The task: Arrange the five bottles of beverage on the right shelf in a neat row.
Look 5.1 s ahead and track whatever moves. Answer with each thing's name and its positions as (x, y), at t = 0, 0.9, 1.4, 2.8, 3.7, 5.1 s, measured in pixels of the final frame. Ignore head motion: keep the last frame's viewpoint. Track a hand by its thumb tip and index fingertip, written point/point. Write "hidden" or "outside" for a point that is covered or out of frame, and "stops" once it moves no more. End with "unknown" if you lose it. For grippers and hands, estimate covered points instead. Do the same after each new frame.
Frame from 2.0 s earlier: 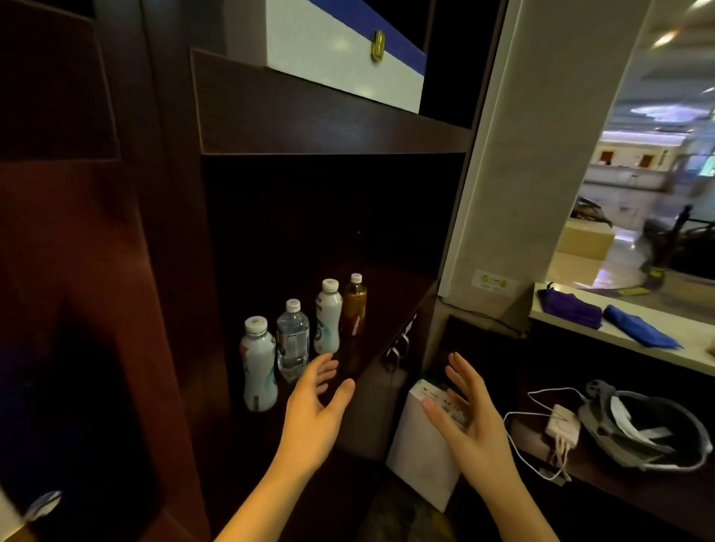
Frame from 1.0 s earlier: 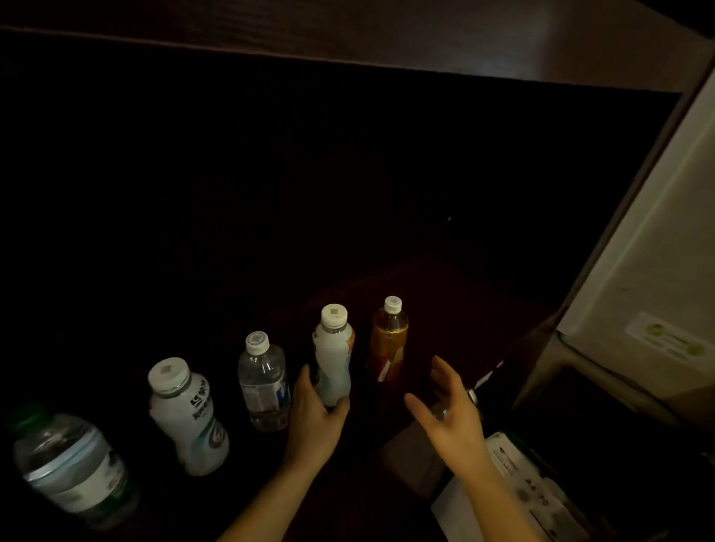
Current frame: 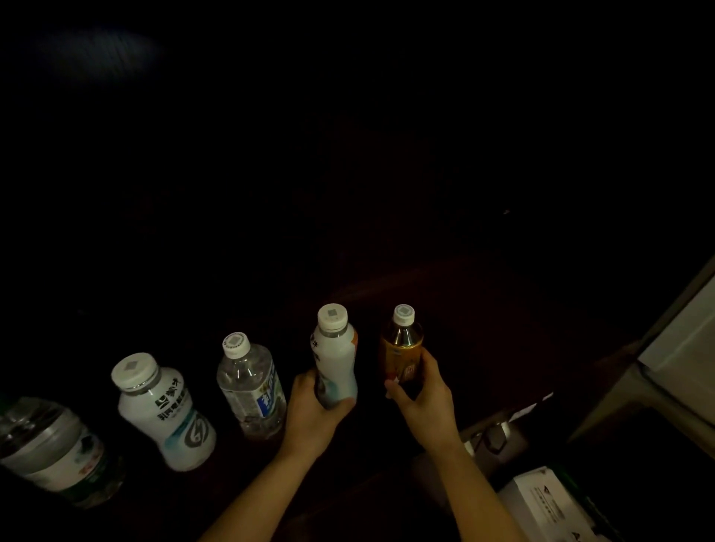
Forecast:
left hand: (354, 401)/(328, 371) (359, 401)/(327, 373) (366, 398)/(317, 375) (206, 486)/(152, 464) (207, 436)/(162, 429) (173, 483)/(143, 442)
right hand: (387, 384)/(411, 347) (382, 379)/(404, 342) (383, 380)/(405, 343) (246, 468)/(281, 395) (248, 426)/(266, 375) (225, 445)/(281, 397)

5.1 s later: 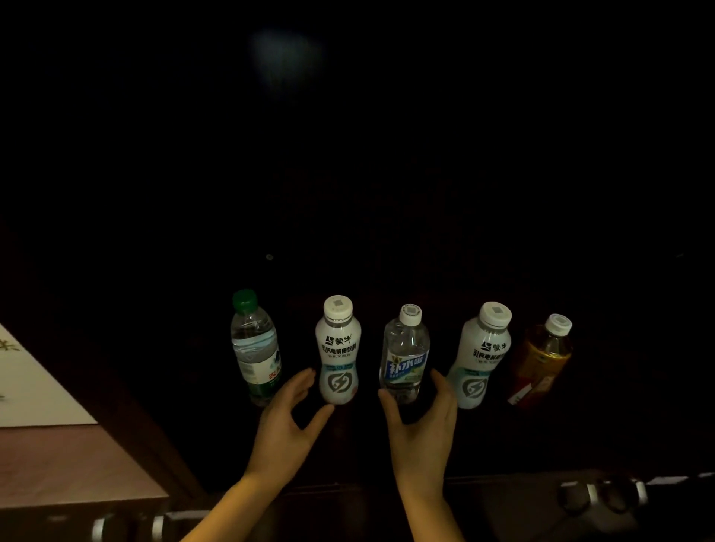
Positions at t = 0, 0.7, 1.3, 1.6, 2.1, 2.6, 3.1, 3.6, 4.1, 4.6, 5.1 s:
green-capped water bottle: (256, 349) (258, 350) (262, 347) (262, 348) (264, 349) (268, 347) (274, 348) (298, 347) stops
clear bottle with blue label: (404, 354) (404, 354) (404, 354) (404, 354) (404, 354) (404, 354) (404, 354) (404, 354) (404, 354) (392, 351) (384, 351)
left hand: (331, 410)/(314, 370) (276, 390)/(245, 355) (271, 395)/(254, 349) (269, 397)/(256, 351) (273, 393)/(262, 351) (281, 389)/(258, 353) (290, 384)/(268, 351) (313, 385)/(292, 349) stops
right hand: (381, 394)/(431, 370) (278, 386)/(281, 344) (277, 394)/(277, 350) (274, 400)/(278, 356) (270, 415)/(281, 362) (343, 391)/(369, 357) (333, 378)/(347, 343) (334, 376)/(346, 341) (409, 404)/(419, 392) (384, 380)/(399, 346) (379, 387)/(403, 346)

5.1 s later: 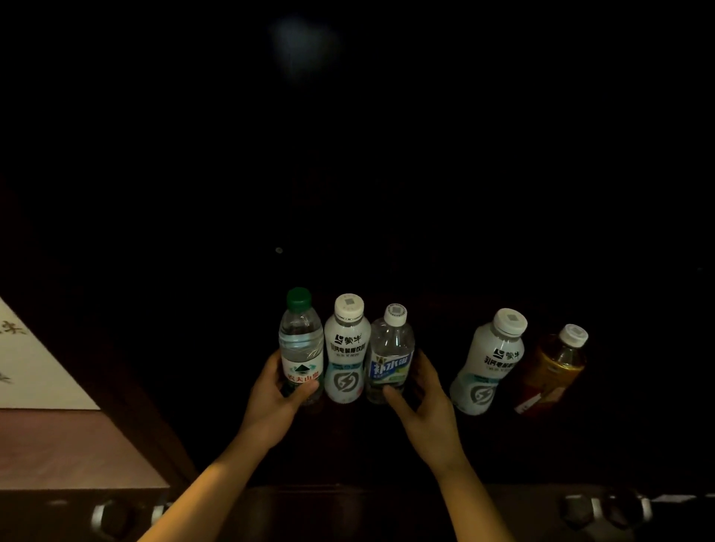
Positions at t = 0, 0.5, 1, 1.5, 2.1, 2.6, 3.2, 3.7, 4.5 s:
white drink bottle with teal label: (489, 362) (489, 362) (484, 361) (437, 356) stops
amber tea bottle: (552, 371) (552, 371) (552, 371) (552, 371) (552, 371) (549, 370) (488, 366) (473, 364) (477, 366)
right hand: (385, 390)/(411, 349) (495, 409)/(518, 374) (471, 384)/(491, 351) (425, 382)/(445, 345) (531, 394)/(557, 373) (535, 393)/(566, 363) (479, 388)/(504, 357) (464, 387)/(490, 356) (466, 394)/(506, 360)

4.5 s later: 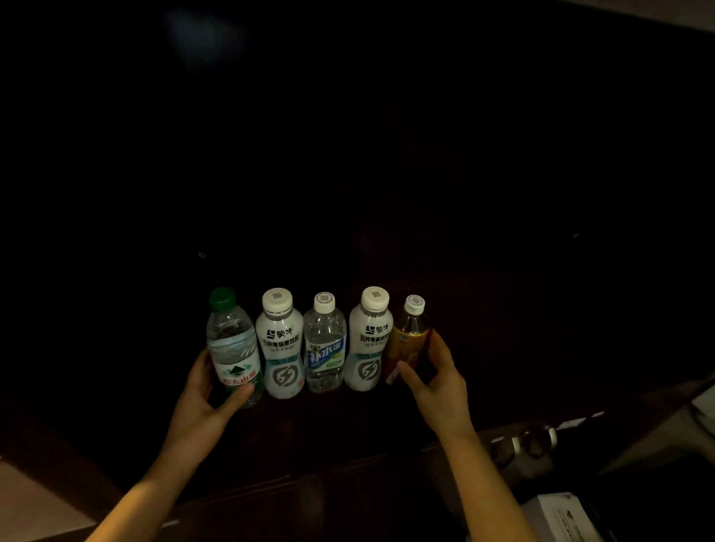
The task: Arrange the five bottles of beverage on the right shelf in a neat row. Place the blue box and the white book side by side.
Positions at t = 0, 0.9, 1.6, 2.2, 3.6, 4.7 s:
green-capped water bottle: (234, 346) (201, 356) (201, 356) (201, 356) hidden hidden
amber tea bottle: (407, 340) (351, 362) (351, 362) hidden hidden hidden
left hand: (255, 388)/(219, 345) (133, 466)/(122, 341) outside unknown
right hand: (399, 367)/(431, 331) (346, 530)/(465, 431) outside unknown

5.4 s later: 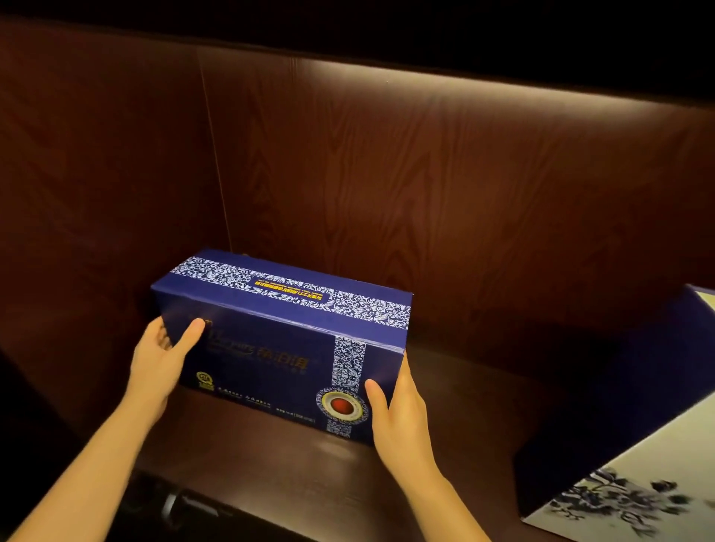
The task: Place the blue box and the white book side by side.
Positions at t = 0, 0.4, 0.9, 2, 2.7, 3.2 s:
blue patterned box: (281, 346) (308, 363) (372, 386) (383, 390) stops
white book-style box with blue flowers: (648, 447) (648, 447) (648, 447) (703, 445) (687, 435) (683, 435)
left hand: (200, 325)/(184, 308) (221, 340)/(206, 323) (282, 363)/(263, 340) (309, 375)/(289, 349) (315, 379)/(293, 354) (320, 381)/(288, 349)
right hand: (371, 378)/(393, 342) (404, 398)/(422, 364) (482, 433)/(500, 394) outside outside outside

